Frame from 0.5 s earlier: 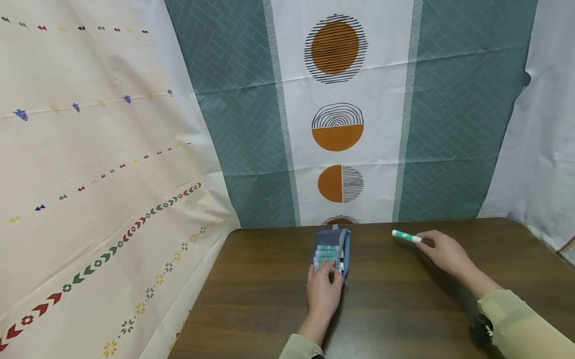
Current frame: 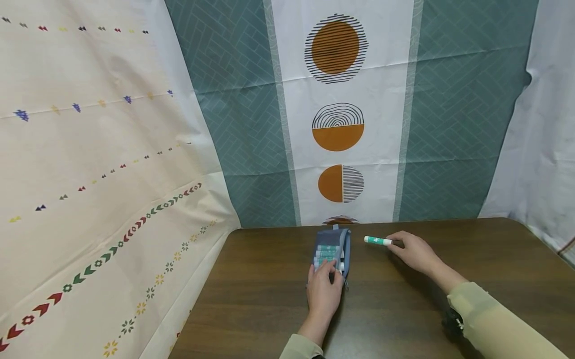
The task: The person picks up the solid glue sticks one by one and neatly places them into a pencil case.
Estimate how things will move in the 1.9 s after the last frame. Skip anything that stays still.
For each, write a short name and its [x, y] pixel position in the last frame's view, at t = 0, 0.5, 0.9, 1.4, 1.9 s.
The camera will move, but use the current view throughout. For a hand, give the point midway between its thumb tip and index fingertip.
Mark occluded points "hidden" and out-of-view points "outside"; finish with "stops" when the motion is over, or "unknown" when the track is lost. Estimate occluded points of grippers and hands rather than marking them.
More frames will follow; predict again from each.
green and white glue stick: [378, 240] [358, 241] [350, 241] [340, 242] [336, 243]
right hand: [385, 246] [365, 244] [357, 243] [347, 243] [345, 244]

